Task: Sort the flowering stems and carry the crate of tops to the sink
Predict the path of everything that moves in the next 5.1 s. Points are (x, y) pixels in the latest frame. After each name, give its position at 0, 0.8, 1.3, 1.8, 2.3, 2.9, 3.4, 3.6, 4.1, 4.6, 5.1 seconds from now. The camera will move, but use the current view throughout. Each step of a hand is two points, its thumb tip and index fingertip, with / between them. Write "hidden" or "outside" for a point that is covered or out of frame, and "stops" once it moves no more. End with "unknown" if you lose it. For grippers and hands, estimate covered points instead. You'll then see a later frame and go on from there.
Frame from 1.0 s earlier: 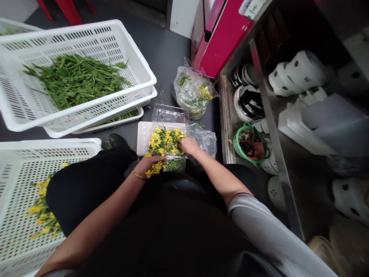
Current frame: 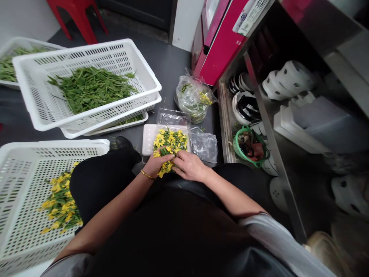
bunch of yellow flowering stems: (165, 165) (60, 194) hidden hidden hidden hidden hidden hidden hidden hidden hidden
bunch of yellow flowering stems: hidden hidden (186, 145) (184, 154) (167, 153) (169, 157) (173, 155) (175, 159) (162, 152) (169, 158) (166, 156)
right hand: (173, 168)/(173, 164) (181, 150)/(180, 148) (185, 147)/(184, 147) (184, 153)/(185, 154) (196, 164)/(198, 163) (181, 144)/(184, 146) (180, 158)/(179, 156) (185, 151)/(184, 149) (183, 147)/(184, 147) (182, 150)/(184, 151) (188, 169)/(188, 164)

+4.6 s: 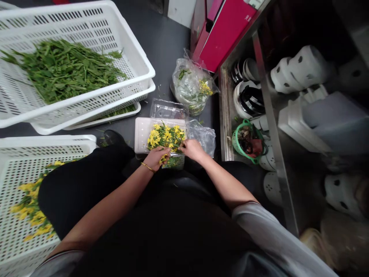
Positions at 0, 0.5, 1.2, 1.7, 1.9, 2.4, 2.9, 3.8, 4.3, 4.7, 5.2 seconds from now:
bunch of yellow flowering stems: (164, 159) (162, 160) (172, 156) (163, 160) (159, 156) (171, 161) (175, 168) (162, 158) (170, 157) (167, 155) (148, 148)
left hand: (173, 149)/(170, 151) (170, 155)/(169, 155) (179, 157)/(176, 158) (166, 152)/(170, 155) (164, 146)/(166, 148) (177, 154)/(173, 156) (183, 169)/(180, 170) (172, 151)/(174, 149) (176, 149)/(173, 152) (172, 146)/(169, 147) (153, 136)/(156, 135)
right hand: (179, 148)/(181, 149) (186, 171)/(185, 165) (177, 150)/(178, 152) (190, 159)/(188, 156) (181, 146)/(180, 146) (175, 157)/(178, 159) (181, 163)/(187, 168) (179, 141)/(180, 140) (179, 155)/(180, 153) (175, 152)/(175, 154) (183, 161)/(181, 159)

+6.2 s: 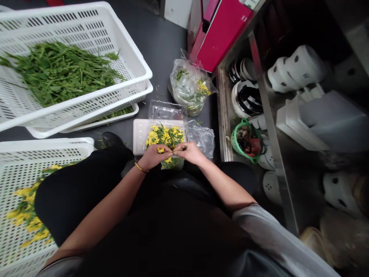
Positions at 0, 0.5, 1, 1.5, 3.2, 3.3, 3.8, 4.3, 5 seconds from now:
bunch of yellow flowering stems: (165, 155) (157, 151) (159, 156) (158, 150) (156, 155) (157, 155) (168, 161) (171, 164) (164, 159)
left hand: (172, 154)/(171, 154) (166, 143)/(164, 145) (170, 146)/(166, 149) (171, 147)/(170, 147) (164, 144)/(165, 146) (166, 143)/(165, 146) (176, 154)/(175, 154) (180, 160)/(176, 162) (175, 150)/(172, 155)
right hand: (174, 154)/(175, 156) (176, 141)/(176, 142) (176, 156)/(179, 159) (175, 140)/(175, 141) unknown

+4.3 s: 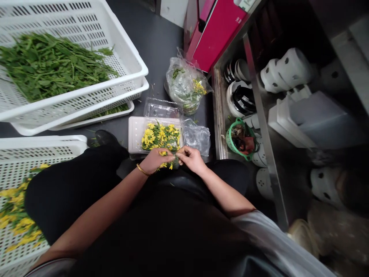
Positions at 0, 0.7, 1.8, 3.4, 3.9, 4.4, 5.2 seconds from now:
bunch of yellow flowering stems: (167, 161) (159, 156) (149, 151) (167, 163) hidden hidden hidden
left hand: (176, 157)/(172, 159) (170, 147)/(168, 152) (151, 137)/(149, 146) (177, 158)/(172, 159) unknown
right hand: (175, 156)/(177, 158) (177, 139)/(176, 140) (176, 150)/(178, 147) (174, 163)/(177, 167) (179, 148)/(179, 147) (173, 143)/(174, 141) (186, 153)/(186, 152)

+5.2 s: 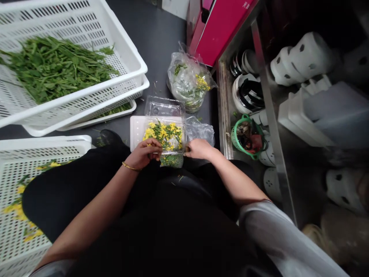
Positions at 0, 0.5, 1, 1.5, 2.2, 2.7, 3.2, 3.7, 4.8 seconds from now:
bunch of yellow flowering stems: hidden (152, 147) (173, 169) (158, 159) (169, 157) (159, 168) (157, 163) (168, 157) (148, 151)
left hand: (160, 149)/(160, 148) (164, 144)/(162, 146) (178, 167)/(174, 170) (160, 148)/(162, 153) (173, 156)/(170, 158) (167, 165)/(168, 168) (168, 153)/(169, 157) (174, 160)/(172, 162) (152, 143)/(156, 140)
right hand: (187, 153)/(187, 152) (174, 143)/(175, 142) (174, 161)/(181, 167) (179, 154)/(178, 150) (174, 148)/(174, 148) (182, 167)/(188, 168) (175, 138)/(176, 136) (172, 151)/(175, 154) (172, 144)/(172, 143)

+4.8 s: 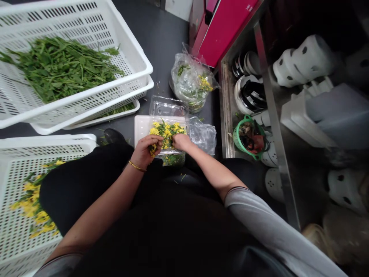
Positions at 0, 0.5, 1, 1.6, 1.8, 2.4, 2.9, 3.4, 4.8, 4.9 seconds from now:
bunch of yellow flowering stems: (155, 148) (153, 150) (154, 151) (167, 153) (170, 152) (157, 154) (155, 152) (154, 155) (151, 151) (150, 152)
left hand: (158, 141)/(162, 138) (159, 141)/(161, 141) (162, 142)/(164, 141) (172, 146)/(169, 146) (177, 155)/(173, 155) (160, 146)/(167, 148) (164, 139)/(164, 140) (167, 143)/(166, 143) (160, 138)/(160, 139) (159, 139)/(159, 139)
right hand: (175, 143)/(175, 141) (173, 147)/(172, 143) (174, 146)/(172, 143) (173, 145)/(174, 147) (176, 146)/(180, 150) (186, 162)/(183, 158) (182, 133)/(182, 134) (183, 135)/(181, 136) (182, 142)/(183, 140) (177, 140)/(176, 139)

